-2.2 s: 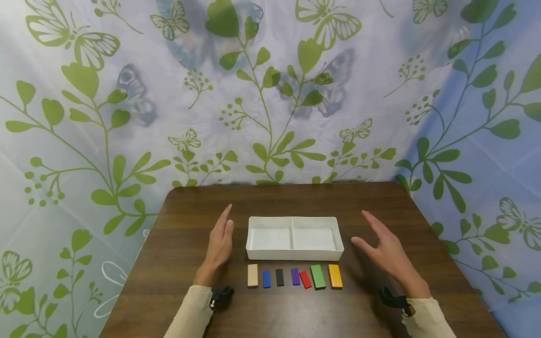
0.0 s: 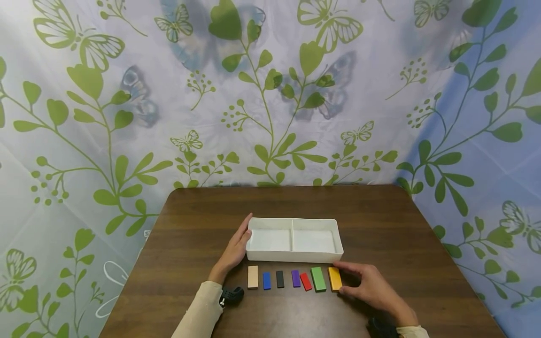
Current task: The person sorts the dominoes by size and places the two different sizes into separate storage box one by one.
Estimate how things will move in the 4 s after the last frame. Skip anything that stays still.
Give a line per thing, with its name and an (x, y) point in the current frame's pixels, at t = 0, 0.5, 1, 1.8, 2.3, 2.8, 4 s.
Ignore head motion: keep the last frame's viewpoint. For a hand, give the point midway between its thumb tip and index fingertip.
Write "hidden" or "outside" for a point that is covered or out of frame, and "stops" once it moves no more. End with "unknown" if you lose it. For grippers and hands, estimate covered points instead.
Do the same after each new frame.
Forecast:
yellow domino: (335, 278) (335, 278) (336, 278) (341, 270) (342, 258) (336, 245) (312, 237)
right hand: (339, 278) (339, 278) (340, 279) (346, 271) (349, 258) (342, 245) (316, 238)

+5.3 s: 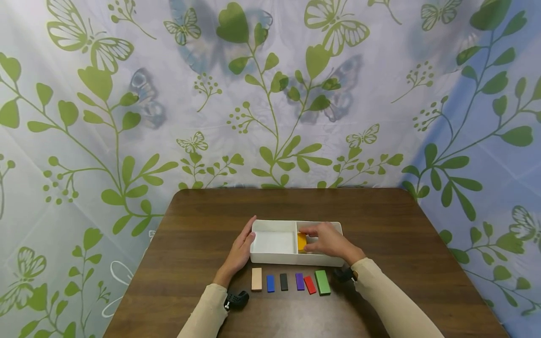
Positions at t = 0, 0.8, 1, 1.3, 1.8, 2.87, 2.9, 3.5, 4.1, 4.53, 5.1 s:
right hand: (304, 242) (303, 242) (302, 242) (304, 239) (313, 239) (341, 255) (342, 256) (341, 272) (333, 278) (329, 280) (326, 283)

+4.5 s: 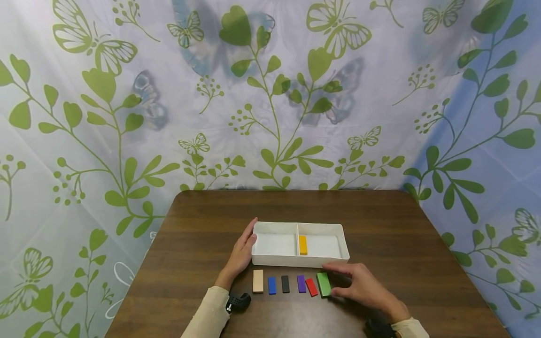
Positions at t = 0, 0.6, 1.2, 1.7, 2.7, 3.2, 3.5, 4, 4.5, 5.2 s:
green domino: (324, 284) (323, 286) (323, 287) (325, 281) (330, 259) (327, 249) (324, 244) (318, 242) (314, 241) (311, 244)
right hand: (330, 282) (328, 285) (327, 287) (330, 282) (336, 260) (334, 249) (331, 244) (324, 242) (320, 241) (315, 244)

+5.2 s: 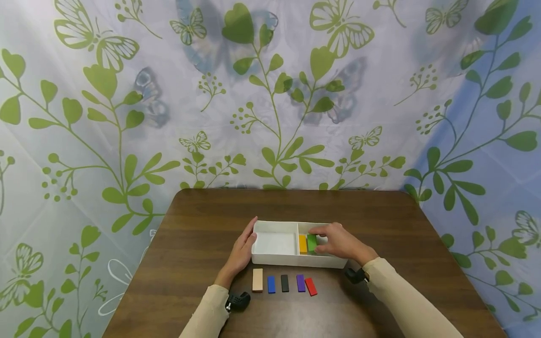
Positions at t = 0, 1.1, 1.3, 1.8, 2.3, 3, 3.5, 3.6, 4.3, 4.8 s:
right hand: (315, 243) (313, 245) (313, 245) (314, 241) (314, 239) (301, 251) (290, 264) (288, 266) (275, 275) (268, 279)

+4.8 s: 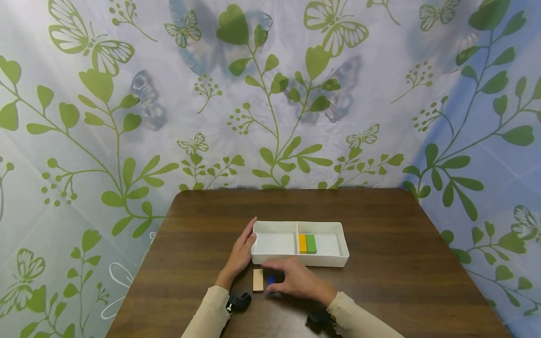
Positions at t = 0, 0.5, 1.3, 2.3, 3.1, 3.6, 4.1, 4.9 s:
natural wood domino: (258, 280) (258, 280) (258, 280) (268, 271) (292, 253) (304, 242) (313, 239) (322, 242)
right hand: (267, 279) (262, 281) (260, 280) (271, 272) (297, 253) (309, 243) (318, 238) (323, 242)

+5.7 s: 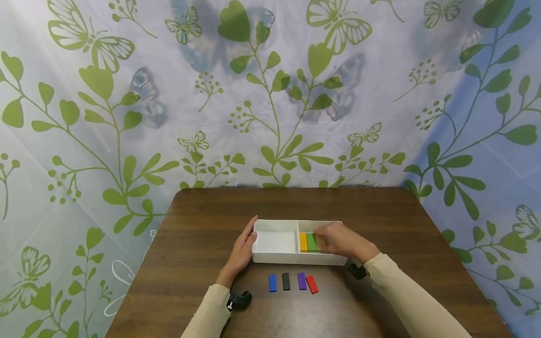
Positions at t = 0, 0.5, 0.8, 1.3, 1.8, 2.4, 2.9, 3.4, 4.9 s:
left hand: (260, 225) (260, 225) (256, 224) (249, 227) (263, 255) (278, 278) stops
right hand: (321, 243) (320, 239) (326, 229) (353, 212) (349, 224) (346, 229) stops

